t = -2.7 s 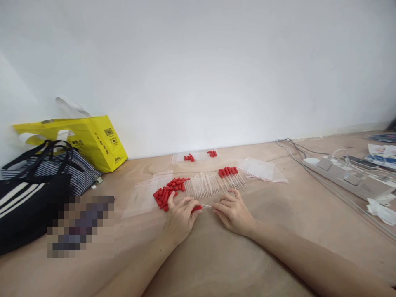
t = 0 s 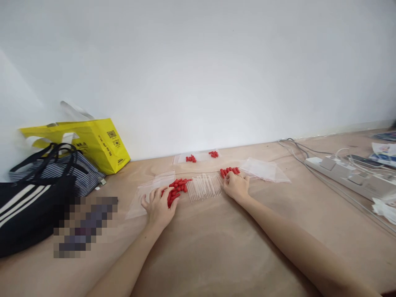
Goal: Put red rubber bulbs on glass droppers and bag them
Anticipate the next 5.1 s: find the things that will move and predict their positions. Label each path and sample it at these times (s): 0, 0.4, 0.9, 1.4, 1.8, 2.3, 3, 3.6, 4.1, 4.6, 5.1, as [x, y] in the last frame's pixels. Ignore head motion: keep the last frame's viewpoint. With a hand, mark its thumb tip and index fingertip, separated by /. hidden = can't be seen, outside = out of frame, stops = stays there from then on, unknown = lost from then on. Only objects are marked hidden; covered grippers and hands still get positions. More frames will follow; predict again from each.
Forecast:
red rubber bulb: hidden hidden [176, 194] [191, 201] [204, 214] [201, 210] [202, 211] [205, 216] [202, 215] [203, 214] [215, 174]
glass dropper tube: hidden hidden hidden [215, 214] [215, 215] [213, 209] [212, 211] [212, 215] [213, 214] [213, 213] [223, 181]
left hand: [174, 197]/[173, 190] [176, 198]/[175, 195] [176, 195]/[176, 197] [191, 201]/[193, 202] [203, 214]/[207, 213] [203, 211]/[205, 211] [204, 210]/[206, 213] [208, 214]/[212, 218] [207, 216]/[206, 217] [206, 214]/[206, 217] [186, 201]/[183, 190]
right hand: [228, 180]/[228, 180] [222, 181]/[224, 183] [223, 183]/[224, 186] [223, 215]/[226, 215] [217, 215]/[221, 213] [217, 209]/[218, 212] [218, 211]/[214, 213] [218, 212]/[214, 216] [218, 213]/[218, 215] [216, 213]/[216, 215] [227, 184]/[227, 188]

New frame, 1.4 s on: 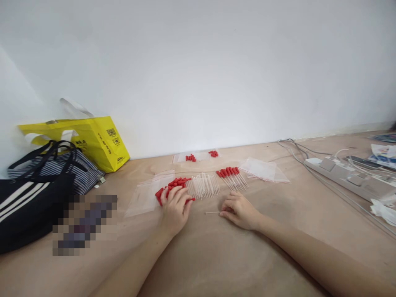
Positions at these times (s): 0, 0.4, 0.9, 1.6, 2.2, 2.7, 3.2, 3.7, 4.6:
red rubber bulb: [190, 200] [203, 213] [200, 209] [202, 210] [204, 214] [201, 214] [202, 213] [215, 173] [218, 174]
glass dropper tube: [214, 213] [214, 214] [212, 208] [211, 210] [211, 214] [212, 213] [212, 212] [223, 180] hidden
left hand: [190, 200]/[192, 201] [203, 213]/[206, 212] [202, 209]/[204, 210] [203, 209]/[205, 212] [207, 213]/[211, 217] [206, 215]/[205, 216] [205, 213]/[205, 216] [185, 200]/[182, 188] [176, 187]/[178, 183]
right hand: [222, 214]/[225, 214] [216, 214]/[220, 212] [216, 208]/[217, 211] [217, 211]/[213, 212] [217, 211]/[213, 215] [217, 212]/[217, 214] [215, 212]/[215, 214] [227, 183]/[226, 188] [220, 182]/[221, 185]

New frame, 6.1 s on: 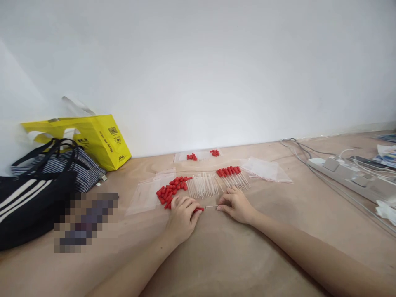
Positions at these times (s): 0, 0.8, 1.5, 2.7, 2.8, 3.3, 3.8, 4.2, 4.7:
red rubber bulb: [199, 210] [199, 206] [200, 216] [203, 200] [213, 183] [217, 174] stops
glass dropper tube: [212, 206] [210, 206] [210, 214] [214, 203] [221, 190] hidden hidden hidden hidden
red rubber bulb: hidden hidden hidden hidden hidden hidden [187, 178] [189, 176] [192, 208]
left hand: [200, 210]/[201, 211] [200, 209]/[202, 207] [205, 215]/[206, 218] [200, 211]/[199, 198] [197, 209]/[194, 194] [195, 210]/[196, 204] [185, 178]/[186, 179] [191, 176]/[188, 179] [194, 207]/[194, 208]
right hand: [218, 208]/[221, 207] [215, 208]/[211, 208] [218, 213]/[214, 217] [219, 205]/[215, 205] [224, 192]/[221, 190] [220, 180]/[220, 181] [220, 181]/[220, 182] [220, 182]/[222, 184] [223, 201]/[223, 201]

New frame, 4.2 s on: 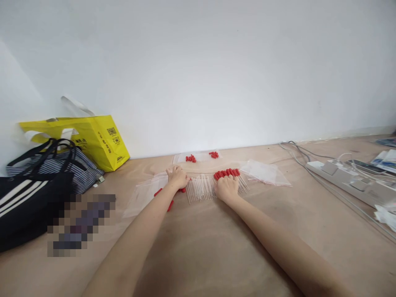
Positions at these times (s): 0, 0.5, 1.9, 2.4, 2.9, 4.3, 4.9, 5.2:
red rubber bulb: [187, 178] [191, 211] [196, 212] [199, 217] [198, 215] [216, 177] stops
glass dropper tube: hidden [213, 205] [208, 212] [209, 216] [209, 214] hidden hidden hidden
red rubber bulb: hidden hidden hidden hidden hidden [169, 204] [170, 202] [183, 206]
left hand: [189, 178]/[186, 181] [192, 210]/[192, 211] [198, 211]/[200, 213] [203, 217]/[204, 219] [201, 216]/[201, 217] [171, 204]/[168, 204] [169, 206]/[169, 203] [180, 208]/[183, 204]
right hand: [219, 184]/[221, 186] [221, 204]/[222, 204] [213, 215]/[208, 215] [216, 216]/[210, 218] [212, 214]/[210, 213] [217, 185]/[219, 188] [218, 182]/[220, 187] [220, 191]/[219, 193]

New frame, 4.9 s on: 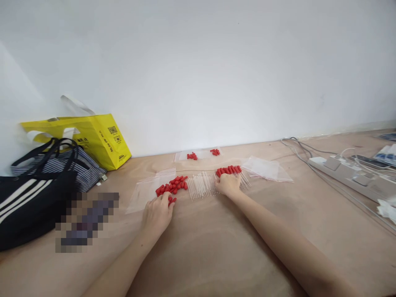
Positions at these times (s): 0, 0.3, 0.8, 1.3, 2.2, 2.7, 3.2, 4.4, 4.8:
red rubber bulb: [173, 200] [185, 203] [200, 207] [200, 210] [200, 210] [199, 213] [199, 211] [225, 172] [219, 173]
glass dropper tube: hidden [220, 189] [213, 206] [210, 208] [212, 208] [212, 210] [212, 208] [230, 178] hidden
left hand: [171, 203]/[171, 200] [183, 205]/[185, 201] [200, 210]/[202, 210] [202, 210]/[204, 213] [203, 212]/[203, 209] [203, 213]/[204, 215] [203, 215]/[205, 209] [178, 210]/[173, 207] [177, 207]/[173, 210]
right hand: [219, 179]/[221, 184] [221, 188]/[221, 190] [220, 207]/[213, 209] [216, 210]/[212, 212] [216, 208]/[213, 211] [219, 209]/[217, 213] [218, 206]/[216, 210] [230, 177]/[229, 179] [221, 180]/[222, 183]

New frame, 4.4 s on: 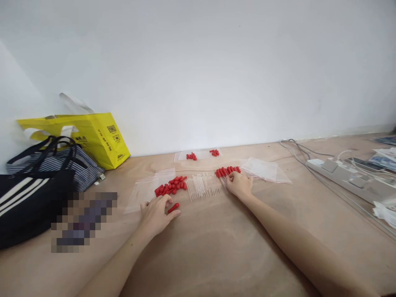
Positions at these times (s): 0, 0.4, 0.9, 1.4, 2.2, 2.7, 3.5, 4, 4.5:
red rubber bulb: [174, 208] [175, 205] [191, 206] [191, 210] [199, 206] [199, 209] [200, 215] [200, 213] [199, 210]
glass dropper tube: hidden hidden hidden [217, 204] [211, 205] [209, 208] [209, 214] stops
left hand: [178, 210]/[172, 207] [176, 207]/[173, 210] [191, 208]/[195, 203] [189, 211]/[190, 210] [199, 210]/[200, 207] [202, 209]/[204, 210] [204, 214]/[205, 219] [204, 214]/[205, 215] [200, 209]/[201, 213]
right hand: [229, 178]/[229, 180] [220, 180]/[222, 184] [218, 180]/[220, 183] [222, 206]/[221, 208] [219, 207]/[212, 207] [220, 210]/[210, 210] [217, 213]/[210, 216] [214, 211]/[212, 214] [213, 213]/[211, 213]

